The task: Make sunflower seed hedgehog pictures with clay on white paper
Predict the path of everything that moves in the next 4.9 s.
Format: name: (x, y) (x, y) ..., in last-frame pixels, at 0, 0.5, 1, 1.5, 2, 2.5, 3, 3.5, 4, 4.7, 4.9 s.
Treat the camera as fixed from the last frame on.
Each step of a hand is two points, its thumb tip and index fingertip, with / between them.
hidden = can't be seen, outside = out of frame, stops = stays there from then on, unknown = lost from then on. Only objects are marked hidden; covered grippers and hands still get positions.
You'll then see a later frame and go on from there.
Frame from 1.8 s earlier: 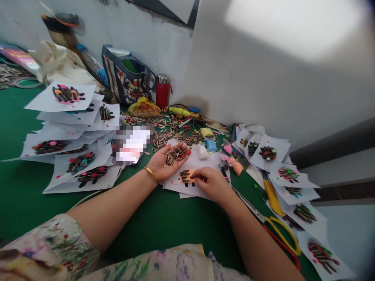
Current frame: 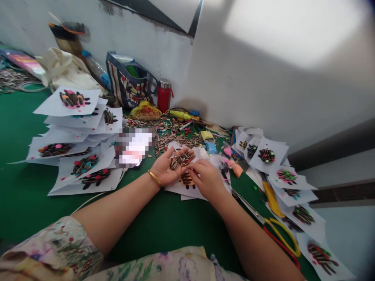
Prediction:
handful of sunflower seeds: (182, 159) (174, 164) (178, 158) (177, 158) (177, 159) stops
left hand: (174, 147)/(188, 147) (177, 150)/(182, 152) (173, 149)/(182, 147) (172, 149)/(182, 147) (172, 149)/(183, 147) (172, 149)/(183, 148) (172, 148)/(184, 147) (172, 147)/(187, 147) stops
right hand: (190, 169)/(184, 168) (176, 158)/(176, 163) (197, 170)/(193, 168) (196, 172)/(191, 170) (193, 173)/(188, 172) (192, 173)/(188, 173) (192, 173)/(187, 172) (184, 171)/(179, 169) (189, 154)/(184, 154) stops

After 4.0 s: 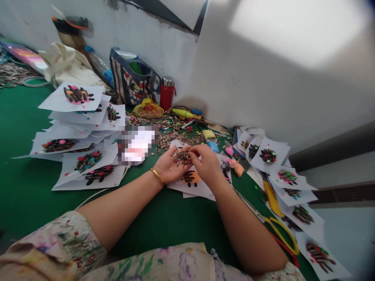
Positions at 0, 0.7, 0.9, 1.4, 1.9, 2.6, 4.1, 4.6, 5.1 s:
striped sunflower seed: hidden hidden hidden hidden (201, 164) (195, 172) (193, 174) stops
right hand: (192, 153)/(187, 152) (193, 154)/(188, 151) (194, 153)/(187, 150) (179, 161)/(176, 163) (204, 165)/(199, 164) (200, 173)/(195, 171) (197, 173)/(193, 173) (196, 173)/(190, 171) (203, 170)/(197, 164)

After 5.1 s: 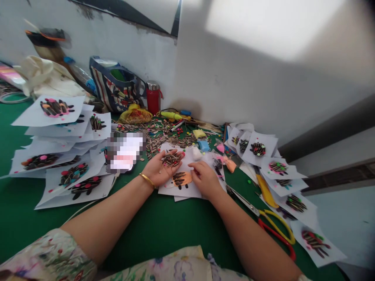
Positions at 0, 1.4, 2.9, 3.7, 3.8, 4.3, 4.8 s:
left hand: (166, 151)/(175, 150) (170, 139)/(171, 138) (170, 128)/(168, 131) (184, 142)/(181, 137) (184, 142)/(181, 139) (182, 135)/(180, 138) (180, 156)/(176, 158)

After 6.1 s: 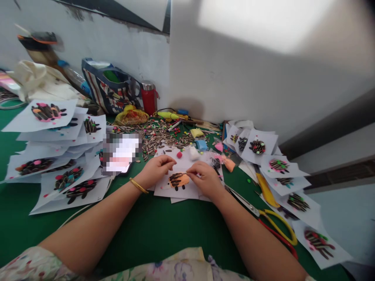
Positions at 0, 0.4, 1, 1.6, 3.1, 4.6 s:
left hand: (175, 164)/(176, 166) (174, 166)/(175, 167) (174, 166)/(176, 168) (174, 165)/(177, 165) (181, 171)/(180, 155) (173, 171)/(181, 164)
right hand: (188, 173)/(186, 175) (187, 179)/(183, 179) (185, 179)/(181, 181) (183, 179)/(178, 180) (181, 173)/(180, 171) (184, 172)/(181, 173)

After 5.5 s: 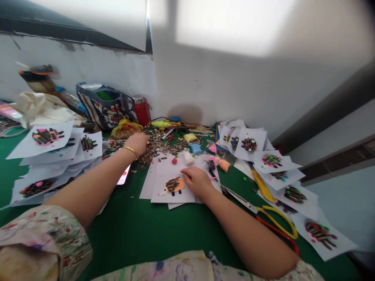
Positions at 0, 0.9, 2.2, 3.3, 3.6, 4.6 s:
left hand: (147, 144)/(149, 142) (160, 144)/(159, 148) (172, 176)/(170, 180) (176, 179)/(177, 183) (174, 176)/(174, 181) (171, 175)/(169, 183)
right hand: (185, 175)/(180, 173) (187, 173)/(181, 169) (183, 180)/(181, 181) (178, 181)/(176, 180) (181, 181)/(179, 181) (178, 189)/(180, 190)

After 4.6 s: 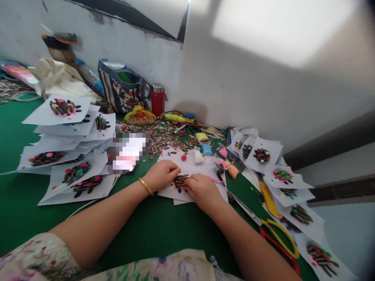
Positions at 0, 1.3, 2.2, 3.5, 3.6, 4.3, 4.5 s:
striped sunflower seed: hidden hidden hidden (194, 181) (191, 183) (187, 184) (186, 184)
left hand: (181, 170)/(177, 177) (179, 170)/(182, 171) (149, 156)/(149, 161) (186, 172)/(188, 165) (181, 170)/(184, 165) (179, 173)/(183, 171) (179, 173)/(183, 170)
right hand: (185, 186)/(186, 187) (196, 175)/(191, 172) (198, 174)/(192, 168) (198, 182)/(195, 182) (195, 183)/(192, 183) (191, 184)/(188, 183) (190, 184)/(187, 183)

